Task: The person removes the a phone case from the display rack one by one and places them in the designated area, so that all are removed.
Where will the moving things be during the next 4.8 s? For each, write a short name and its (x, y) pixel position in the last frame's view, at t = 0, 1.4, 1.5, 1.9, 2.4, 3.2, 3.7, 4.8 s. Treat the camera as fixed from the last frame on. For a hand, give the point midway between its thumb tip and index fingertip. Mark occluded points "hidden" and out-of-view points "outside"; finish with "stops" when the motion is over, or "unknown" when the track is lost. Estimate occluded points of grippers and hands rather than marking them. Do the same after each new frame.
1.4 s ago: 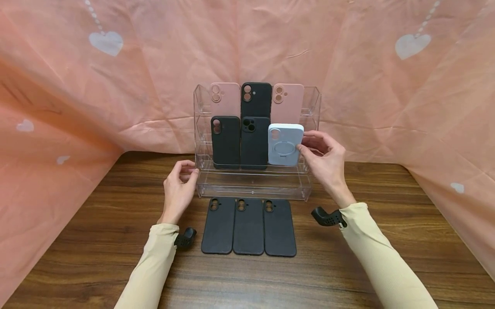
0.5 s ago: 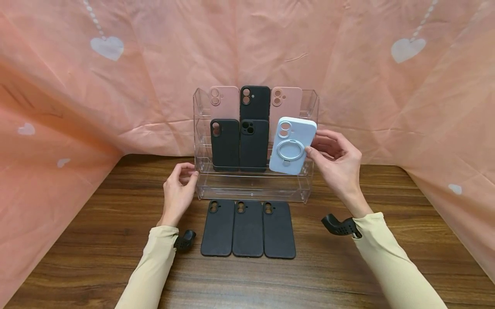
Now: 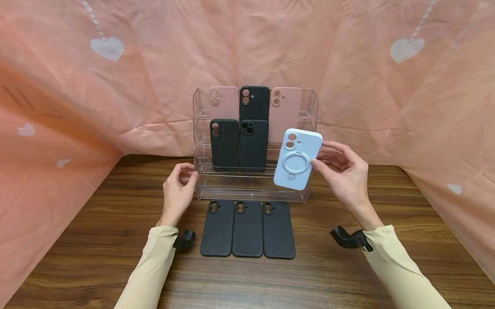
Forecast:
light blue phone case with ring: (297, 160) (308, 192) (309, 195) (313, 211) (315, 219) (312, 225) (311, 228) (309, 230)
right hand: (322, 153) (332, 185) (332, 187) (335, 199) (334, 205) (330, 207) (326, 210) (320, 218)

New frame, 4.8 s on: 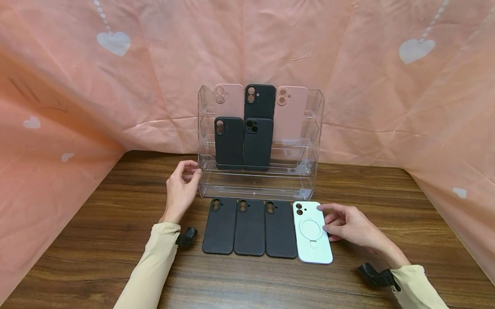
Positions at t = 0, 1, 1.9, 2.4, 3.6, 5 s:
right hand: (323, 218) (332, 199) (318, 166) (306, 156) (279, 146) (278, 147)

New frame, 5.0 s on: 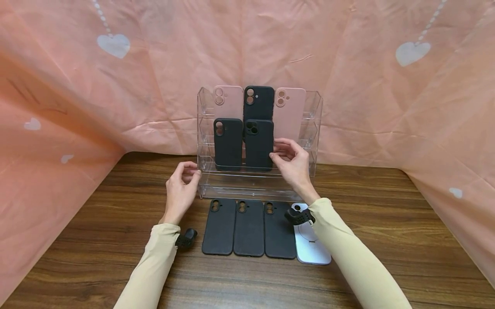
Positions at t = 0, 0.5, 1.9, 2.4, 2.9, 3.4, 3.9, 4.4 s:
black phone case with diagonal lens holes: (259, 145) (264, 143) (288, 148) (300, 159) (313, 170) (327, 180) (338, 192) (343, 210)
right hand: (277, 148) (282, 146) (308, 154) (319, 165) (333, 176) (347, 185) (358, 197) (364, 211)

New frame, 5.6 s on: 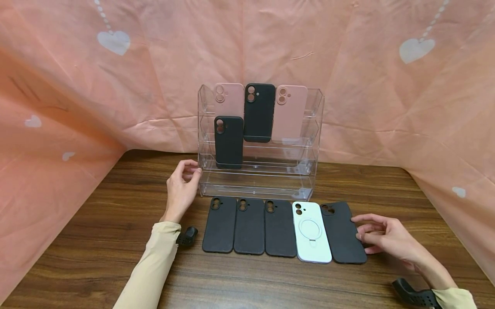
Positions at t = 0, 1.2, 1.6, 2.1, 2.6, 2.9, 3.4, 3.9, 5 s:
right hand: (357, 228) (353, 203) (350, 192) (338, 177) (324, 163) (313, 158) (296, 150) (280, 149) (254, 145)

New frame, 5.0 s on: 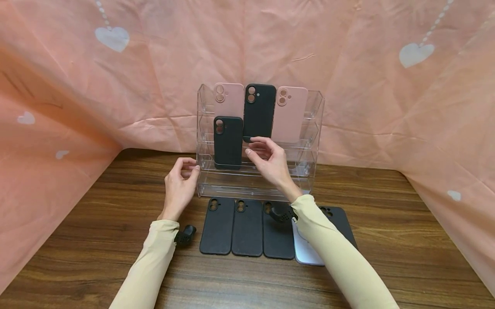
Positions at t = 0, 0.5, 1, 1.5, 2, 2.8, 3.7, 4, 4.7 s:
black phone case with vertical lens holes: (228, 142) (228, 142) (229, 142) (230, 143) (234, 139) (254, 133) (278, 132) (287, 135) (307, 142)
right hand: (253, 146) (245, 145) (245, 144) (246, 144) (251, 142) (273, 138) (299, 138) (307, 140) (328, 146)

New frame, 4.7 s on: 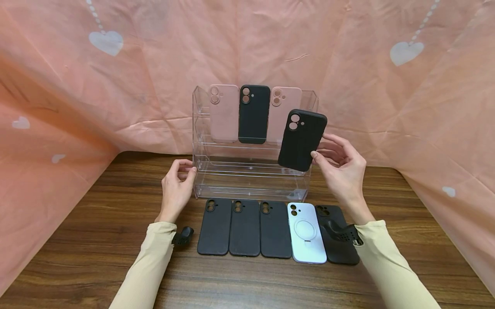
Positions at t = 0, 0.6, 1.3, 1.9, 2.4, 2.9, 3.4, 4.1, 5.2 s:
black phone case with vertical lens holes: (302, 141) (321, 148) (342, 158) (350, 172) (355, 183) (363, 194) (368, 209) (370, 225) (369, 235)
right hand: (322, 145) (342, 152) (364, 163) (372, 175) (377, 186) (384, 196) (390, 207) (390, 217) (380, 228)

